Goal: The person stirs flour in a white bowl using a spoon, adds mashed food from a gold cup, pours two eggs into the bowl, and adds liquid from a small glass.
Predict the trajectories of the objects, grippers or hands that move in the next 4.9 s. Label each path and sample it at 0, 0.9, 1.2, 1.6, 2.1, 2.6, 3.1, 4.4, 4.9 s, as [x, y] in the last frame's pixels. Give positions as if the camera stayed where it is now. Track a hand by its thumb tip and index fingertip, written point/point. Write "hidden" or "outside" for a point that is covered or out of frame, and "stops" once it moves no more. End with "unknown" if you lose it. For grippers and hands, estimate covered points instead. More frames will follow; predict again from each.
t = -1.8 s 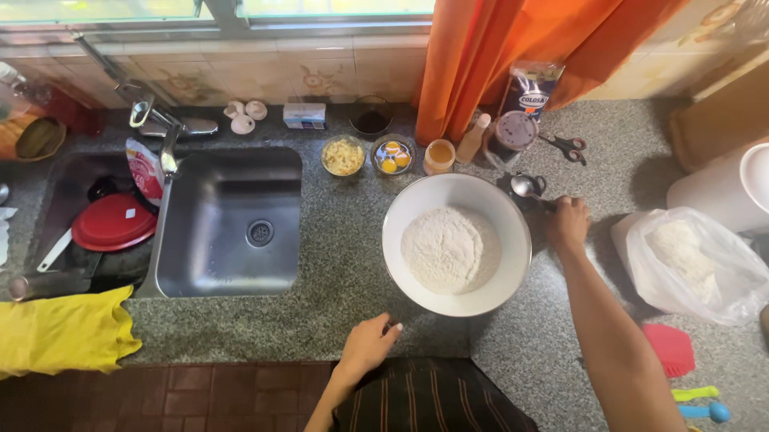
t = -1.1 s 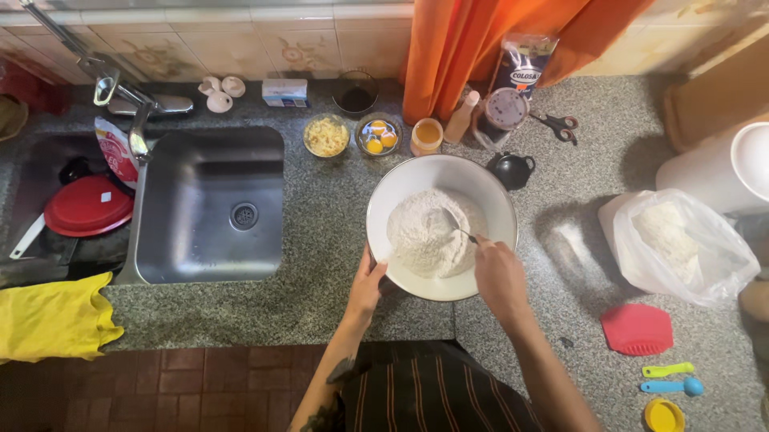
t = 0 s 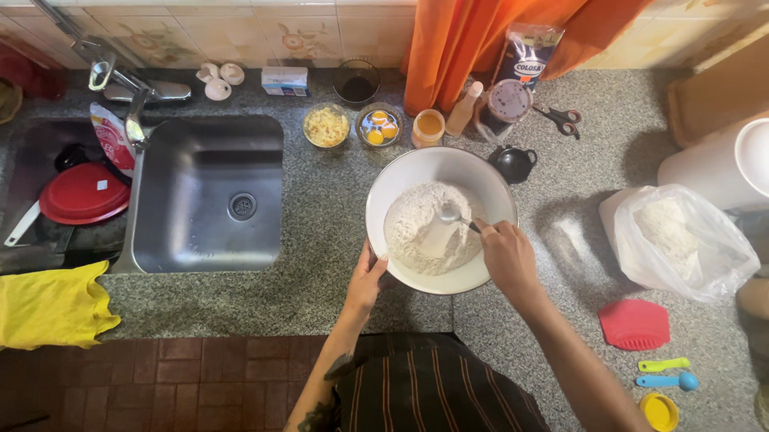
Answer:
metal spoon with black handle: [465, 222] [459, 224] [447, 240] [463, 234] [454, 217] [455, 240] [440, 234] [440, 214] [457, 231]
right hand: [482, 237]/[480, 230] [474, 237]/[477, 242] [464, 255]/[465, 257] [482, 245]/[477, 242] [471, 226]/[466, 222] [469, 247]/[478, 265] [453, 249]/[455, 265] [462, 212]/[454, 209] [466, 246]/[474, 257]

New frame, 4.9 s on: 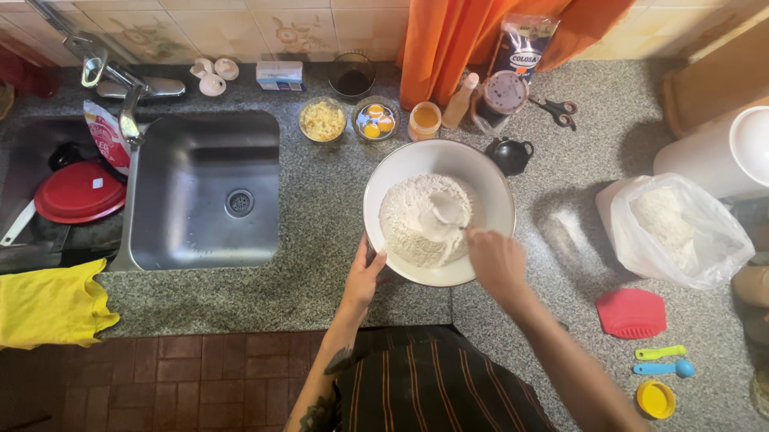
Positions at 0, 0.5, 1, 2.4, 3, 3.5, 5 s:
metal spoon with black handle: [454, 223] [439, 226] [467, 226] [484, 237] [493, 231] [512, 218] [517, 176]
large white mixing bowl: [439, 212] [439, 212] [439, 213] [439, 213] [439, 213] [439, 213] [414, 217]
left hand: [385, 249]/[367, 228] [385, 248]/[367, 228] [384, 249]/[366, 229] [384, 248]/[365, 228] [384, 249]/[365, 229] [386, 248]/[366, 228] [363, 257]/[341, 233]
right hand: [463, 238]/[472, 249] [445, 240]/[450, 237] [487, 234]/[478, 230] [501, 262]/[506, 257] [510, 257]/[512, 252] [524, 244]/[528, 240] [492, 212]/[489, 197]

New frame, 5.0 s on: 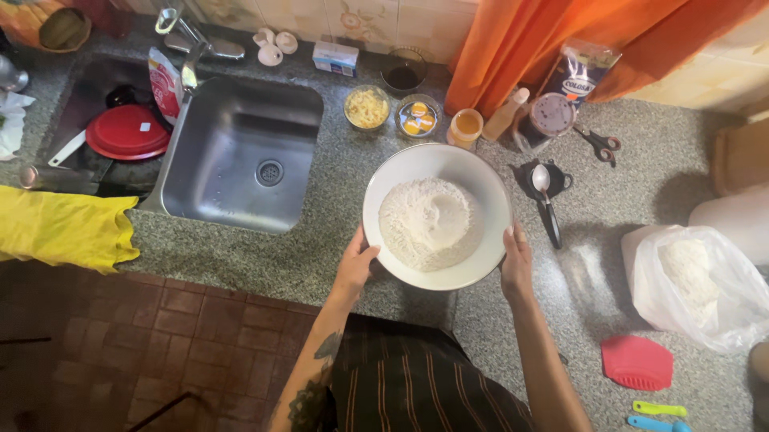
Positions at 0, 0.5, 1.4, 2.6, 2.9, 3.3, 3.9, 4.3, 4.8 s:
small amber glass cup: [367, 108] [367, 108] [368, 111] [437, 181] [423, 192] [417, 204] [445, 218] [472, 209] [465, 192]
left hand: [381, 245]/[363, 217] [347, 198]/[331, 185] [384, 155]/[349, 82] [426, 142]/[438, 156] [416, 171]/[420, 174] [429, 210]/[419, 181] [461, 221]/[449, 185] [460, 196]/[448, 178] [462, 203]/[479, 171]
right hand: [515, 230]/[514, 215] [525, 219]/[511, 210] [489, 163]/[477, 154] [443, 208]/[461, 174] [422, 222]/[439, 183] [414, 234]/[432, 191] [444, 249]/[458, 206] [471, 237]/[487, 197] [471, 221]/[480, 178]

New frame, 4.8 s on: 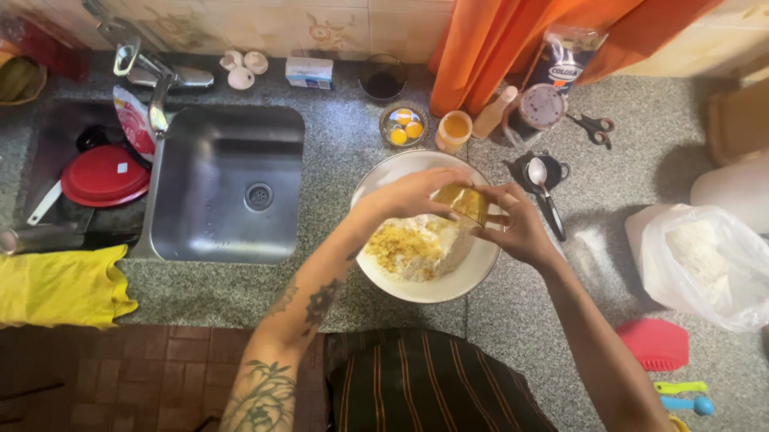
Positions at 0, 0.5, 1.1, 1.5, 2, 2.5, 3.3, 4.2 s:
metal spoon with black handle: [544, 193] [544, 193] [562, 187] [478, 185] [458, 199] [454, 195] [452, 196] [461, 210]
small amber glass cup: [461, 204] [446, 194] [429, 194] [431, 197] [433, 202] [434, 188] stops
left hand: [460, 218]/[474, 181] [441, 168]/[460, 162] [409, 165]/[421, 171] [417, 170]/[423, 171] [418, 176]/[425, 174] [407, 177]/[414, 162] [396, 178]/[408, 159] [424, 191]/[420, 162]
right hand: [471, 233]/[475, 188] [478, 198]/[483, 167] [556, 198]/[565, 191] [497, 204]/[490, 196] [485, 223]/[481, 217] [468, 220]/[461, 206] [474, 217]/[466, 204] [479, 223]/[473, 215]

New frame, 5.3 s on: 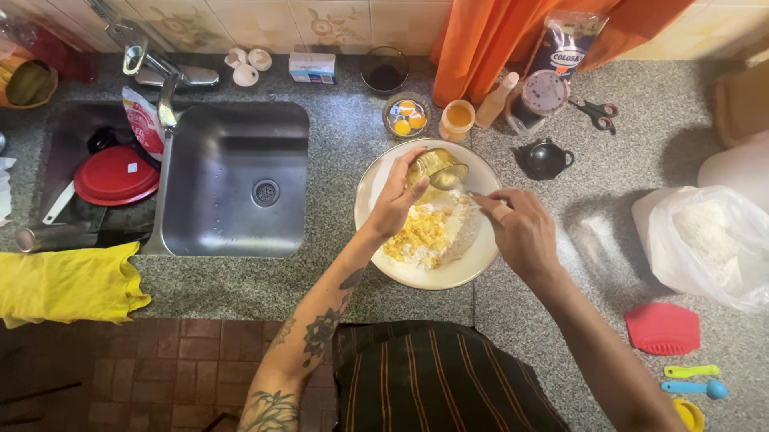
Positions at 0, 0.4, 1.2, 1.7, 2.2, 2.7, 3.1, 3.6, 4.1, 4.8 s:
metal spoon with black handle: [466, 191] [472, 187] [461, 217] [446, 230] [449, 228] [456, 225] [458, 221] [460, 206] [472, 199] [467, 201]
small amber glass cup: [436, 172] [439, 177] [438, 180] [435, 170] [440, 178] [441, 187] [439, 192] [437, 186] [431, 189] [429, 191]
left hand: [428, 180]/[424, 148] [430, 181]/[425, 152] [413, 176]/[416, 150] [416, 171]/[412, 145] [433, 188]/[420, 157] [443, 201]/[426, 165] [435, 202]/[421, 168] [431, 189]/[418, 163] [430, 189]/[420, 163] [424, 188]/[418, 165]
right hand: [485, 209]/[476, 197] [491, 206]/[487, 196] [477, 232]/[471, 218] [449, 253]/[453, 234] [458, 255]/[459, 240] [468, 246]/[461, 234] [473, 246]/[460, 237] [477, 228]/[470, 218] [494, 215]/[488, 206] [493, 220]/[486, 203]

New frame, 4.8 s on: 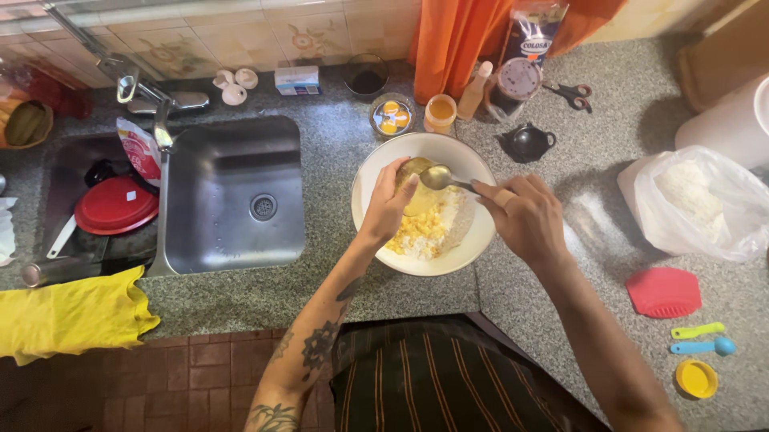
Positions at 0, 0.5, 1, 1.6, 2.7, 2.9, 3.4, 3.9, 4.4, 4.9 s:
metal spoon with black handle: [458, 184] [442, 194] [449, 189] [461, 200] [442, 192] [446, 193] [453, 191] [454, 212] [428, 231] [433, 207]
small amber glass cup: [421, 180] [425, 176] [425, 170] [425, 165] [419, 163] [423, 168] [429, 165] [421, 166] [362, 173] [306, 204]
left hand: [416, 177]/[407, 157] [396, 166]/[403, 145] [419, 175]/[412, 145] [416, 169]/[410, 140] [403, 161]/[397, 137] [408, 165]/[403, 142] [428, 174]/[416, 142] [413, 167]/[406, 139] [322, 172]/[336, 161] [271, 208]/[287, 202]
right hand: [484, 198]/[476, 183] [453, 211]/[446, 196] [465, 210]/[463, 194] [476, 210]/[469, 200] [458, 217]/[453, 202] [457, 210]/[451, 197] [467, 207]/[464, 193] [476, 218]/[465, 208] [449, 241]/[445, 233] [443, 218]/[445, 216]

